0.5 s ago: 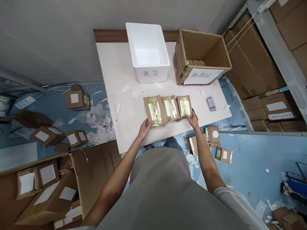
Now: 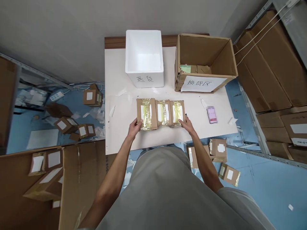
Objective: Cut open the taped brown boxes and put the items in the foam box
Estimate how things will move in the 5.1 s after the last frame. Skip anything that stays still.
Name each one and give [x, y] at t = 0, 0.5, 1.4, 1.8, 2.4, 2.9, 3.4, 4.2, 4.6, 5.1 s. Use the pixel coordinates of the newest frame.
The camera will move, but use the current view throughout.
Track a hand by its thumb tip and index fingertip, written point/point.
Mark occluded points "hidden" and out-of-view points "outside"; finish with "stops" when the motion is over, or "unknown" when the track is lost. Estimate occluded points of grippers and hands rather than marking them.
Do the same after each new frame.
taped brown box: [147, 114] [158, 104] [145, 127] [148, 129] [142, 126] [144, 126] [140, 126] stops
taped brown box: [163, 113] [173, 103] stops
taped brown box: [177, 112] [188, 101] stops
left hand: [143, 118]/[142, 117] [159, 110]/[148, 107] [137, 139]/[125, 123] [137, 141]/[133, 129] [132, 134]/[132, 132] [132, 141]/[133, 135] [129, 136]/[129, 134] [128, 137]/[127, 132] [131, 139]/[131, 132] [126, 134]/[130, 134]

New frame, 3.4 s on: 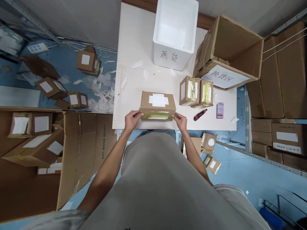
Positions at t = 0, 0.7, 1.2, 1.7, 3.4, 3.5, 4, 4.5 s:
taped brown box: [158, 106] [156, 108] [156, 107] [155, 108] [165, 109] [161, 110] [142, 107] [156, 109]
left hand: [143, 113]/[142, 112] [139, 115]/[137, 110] [143, 117]/[143, 110] [140, 111]/[141, 112] [155, 111]/[154, 107] [146, 110]/[146, 108] [123, 112]/[123, 110] [140, 108]/[138, 108]

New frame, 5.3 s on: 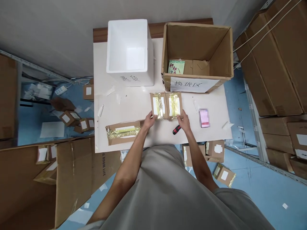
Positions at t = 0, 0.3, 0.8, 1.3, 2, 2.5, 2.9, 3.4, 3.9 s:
taped brown box: [124, 132] [124, 132] [128, 132] [130, 131] [129, 135] [129, 134] stops
taped brown box: [159, 106] [167, 102] stops
taped brown box: [174, 105] [183, 102] stops
red and black utility knife: [177, 129] [177, 129] [180, 126] [159, 136] [136, 138] [111, 144] [111, 142] [133, 137] [148, 133]
left hand: [158, 114]/[157, 111] [164, 112]/[164, 105] [127, 130]/[126, 125] [115, 136]/[112, 133] [115, 140]/[117, 136] [117, 140]/[119, 133] [116, 139]/[118, 133] stops
right hand: [177, 114]/[181, 109] [187, 111]/[191, 107] [178, 125]/[185, 123] [159, 131]/[162, 132] [144, 135]/[147, 132] [118, 141]/[123, 135] [119, 138]/[122, 135] [138, 134]/[141, 135] [149, 132]/[150, 133]

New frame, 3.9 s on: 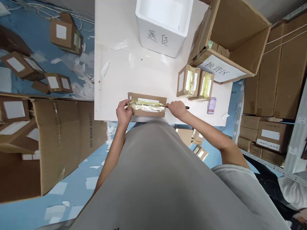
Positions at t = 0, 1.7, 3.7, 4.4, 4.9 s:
taped brown box: [147, 105] [153, 107] stops
red and black utility knife: [176, 107] hidden hidden [179, 114] [181, 116]
left hand: [130, 106]/[131, 100] [138, 104]/[133, 105] [169, 111]/[172, 105] [167, 110]/[170, 107] [166, 110]/[169, 107]

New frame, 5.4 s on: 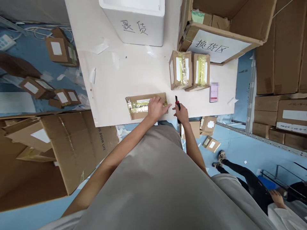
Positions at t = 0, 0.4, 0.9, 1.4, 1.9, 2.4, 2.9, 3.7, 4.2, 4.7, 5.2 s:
taped brown box: [146, 106] [147, 104] [147, 105] [148, 100] [147, 101] [146, 103] [135, 108] [149, 103] stops
red and black utility knife: [178, 107] [177, 107] [170, 100] [168, 103] [165, 100] [168, 111] [166, 108] [163, 102] [144, 108] [141, 107] [179, 100]
left hand: [168, 104]/[164, 105] [155, 104]/[153, 107] [141, 107]/[134, 100] [161, 103]/[164, 99] [162, 104]/[164, 99] [157, 105]/[159, 98] [129, 116]/[129, 107] [135, 108]/[134, 103] stops
right hand: [176, 105]/[173, 106] [174, 102]/[173, 106] [167, 100]/[164, 101] [168, 106]/[168, 97] [164, 104]/[166, 94] [169, 115]/[168, 108] unknown

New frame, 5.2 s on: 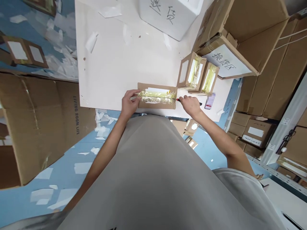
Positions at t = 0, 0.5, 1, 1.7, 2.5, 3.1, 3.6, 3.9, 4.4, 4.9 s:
taped brown box: [157, 96] [154, 96] [144, 97] [163, 97] [164, 96] [164, 99] stops
red and black utility knife: [185, 101] [176, 101] [169, 101] [179, 97] [155, 105] [154, 110] [155, 115] [153, 108] [152, 113] [166, 111]
left hand: [141, 97]/[140, 91] [139, 96]/[134, 91] [121, 95]/[116, 91] [147, 89]/[146, 86] [155, 90]/[153, 87] [155, 93]/[154, 90] [152, 91]/[152, 89] [154, 92]/[152, 90] [157, 94]/[153, 92] [152, 92]/[145, 82]
right hand: [183, 101]/[182, 101] [177, 102]/[174, 100] [169, 98]/[165, 101] [180, 98]/[179, 91] [153, 108]/[154, 98] [154, 112]/[155, 103] [157, 122]/[156, 113] [153, 112]/[153, 102] [154, 120]/[152, 112] unknown

